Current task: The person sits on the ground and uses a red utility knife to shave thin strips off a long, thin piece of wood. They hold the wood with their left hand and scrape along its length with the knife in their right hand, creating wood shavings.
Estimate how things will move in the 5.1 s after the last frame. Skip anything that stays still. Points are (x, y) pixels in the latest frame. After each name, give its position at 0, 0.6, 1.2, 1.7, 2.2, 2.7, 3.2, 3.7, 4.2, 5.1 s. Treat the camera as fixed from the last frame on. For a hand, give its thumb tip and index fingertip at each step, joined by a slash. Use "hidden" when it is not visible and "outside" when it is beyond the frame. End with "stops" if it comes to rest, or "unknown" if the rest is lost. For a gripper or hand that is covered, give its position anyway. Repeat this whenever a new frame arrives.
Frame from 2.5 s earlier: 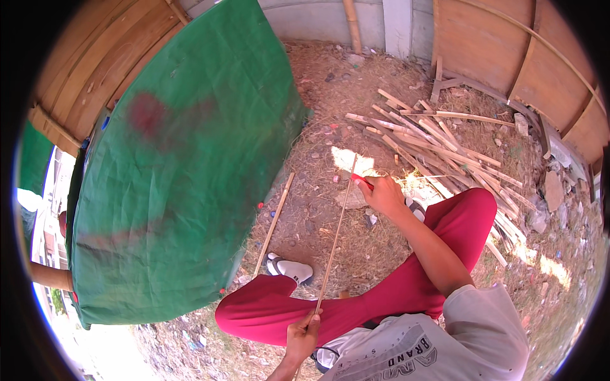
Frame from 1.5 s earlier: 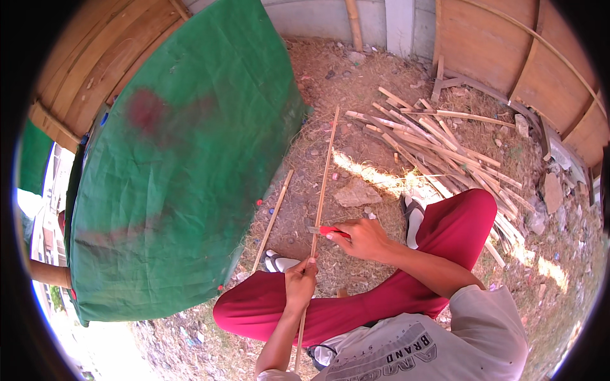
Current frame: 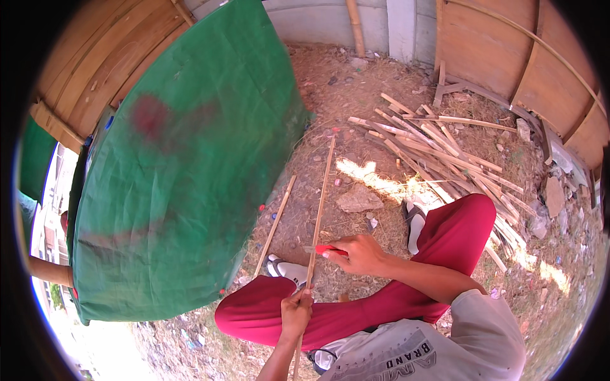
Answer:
long thin wood strip: (313, 255) (315, 256) (328, 252) (327, 266) (309, 255) (310, 261) (316, 246) (317, 241) (321, 235) (336, 241)
red utility knife: (328, 250) (329, 244) (346, 210) (356, 194) (365, 188) (359, 191) (335, 229) (338, 222) (360, 191) (372, 187)
left hand: (308, 291)/(314, 288) (316, 270)/(317, 266) (321, 300)/(321, 294) (310, 333)/(311, 327) (291, 333)/(296, 327) (303, 302)/(311, 298) (309, 265)/(323, 264) (311, 263)/(324, 262) (310, 274)/(323, 273) (318, 290)/(332, 290)
right hand: (329, 252)/(332, 244) (330, 250)/(335, 241) (344, 213)/(350, 212) (356, 197)/(362, 197) (363, 192)/(374, 197) (357, 197)/(366, 195) (335, 235)/(339, 227) (337, 230)/(341, 222) (355, 195)/(354, 198) (355, 192)/(352, 192)

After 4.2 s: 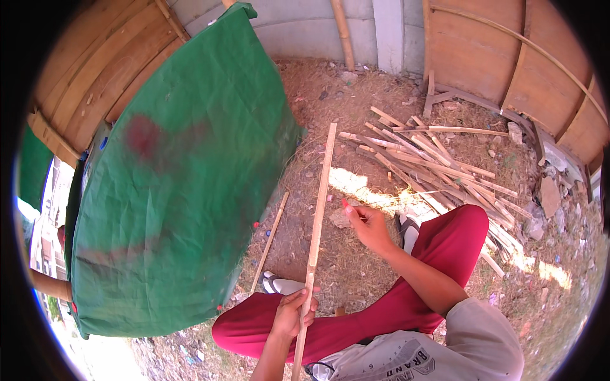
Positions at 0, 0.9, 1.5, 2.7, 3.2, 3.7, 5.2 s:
long thin wood strip: (314, 252) (328, 258) (316, 266) (315, 268) (314, 282) (308, 287) (305, 73)
red utility knife: (350, 208) (362, 204) (333, 230) (336, 225) (339, 219) (359, 204) (359, 199)
left hand: (303, 291)/(317, 289) (312, 305)/(326, 305) (305, 302)/(320, 302) (299, 322)/(315, 323) (291, 344)/(309, 347) (290, 378)/(296, 372) (308, 160)/(309, 155)
right hand: (345, 212)/(344, 215) (345, 209)/(343, 209) (332, 237)/(334, 226) (338, 231)/(341, 223) (340, 227)/(344, 221) (359, 210)/(369, 213) (348, 205)/(353, 194)

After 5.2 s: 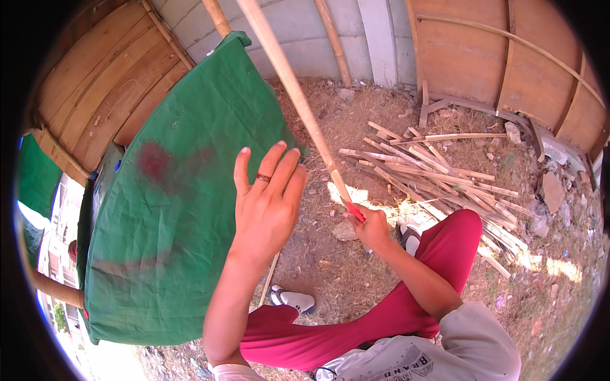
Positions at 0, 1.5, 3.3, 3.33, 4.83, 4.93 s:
long thin wood strip: (297, 97) (328, 191) (330, 219) (330, 219) (316, 191) (319, 193)
red utility knife: (355, 211) (332, 251) (340, 229) (340, 230) (337, 245) (334, 248)
left hand: (298, 178)/(298, 174) (317, 272)/(329, 282) (305, 326)/(313, 338) (305, 329)/(313, 341) (313, 272)/(327, 274) (313, 273)/(327, 275)
right hand: (345, 217)/(349, 207) (330, 257)/(336, 249) (337, 234)/(344, 228) (339, 230)/(347, 225) (334, 251)/(336, 243) (332, 254)/(334, 246)

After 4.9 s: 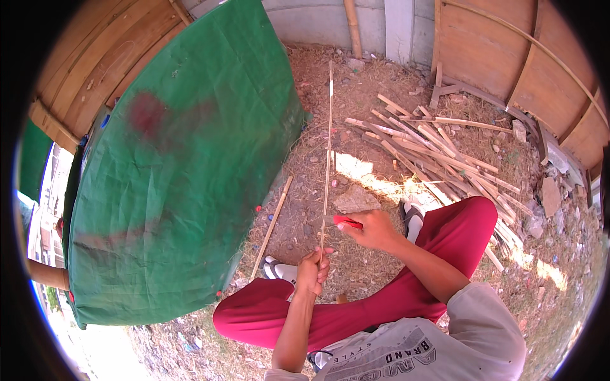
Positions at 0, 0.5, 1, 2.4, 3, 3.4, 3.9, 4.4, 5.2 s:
long thin wood strip: (329, 160) (335, 155) (334, 160) (343, 189) (347, 196) (337, 170) (327, 159) (329, 159) (384, 162)
red utility knife: (344, 221) (342, 226) (341, 224) (354, 199) (373, 177) (375, 176) (366, 180) (371, 182) (398, 162)
left hand: (317, 247)/(331, 250) (319, 248)/(332, 254) (318, 257)/(330, 264) (307, 307)/(319, 316) (292, 332)/(307, 342) (302, 291)/(311, 300) (306, 272)/(312, 277) (304, 277)/(311, 283) (300, 262)/(305, 259)
right hand: (342, 227)/(344, 219) (341, 233)/(347, 225) (339, 231)/(346, 220) (350, 203)/(356, 198) (369, 178)/(377, 183) (371, 177)/(376, 184) (363, 181)/(366, 189) (360, 183)/(360, 188) (381, 154)/(378, 156)

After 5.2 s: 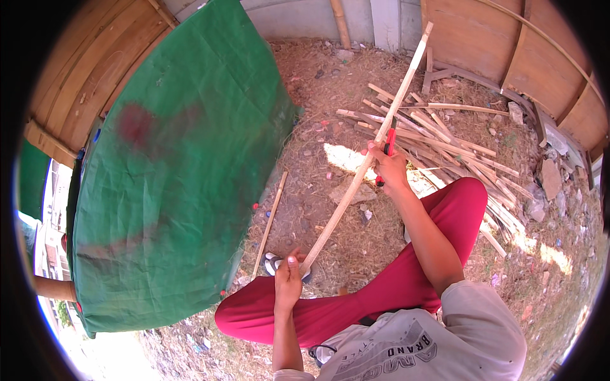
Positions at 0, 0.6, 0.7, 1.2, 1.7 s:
long thin wood strip: (373, 152) (381, 147) (380, 147) (385, 140) (386, 140)
left hand: (295, 258)/(300, 254) (243, 251)/(236, 245) (251, 249)/(244, 240) (275, 249)/(269, 221) (287, 252)/(280, 216)

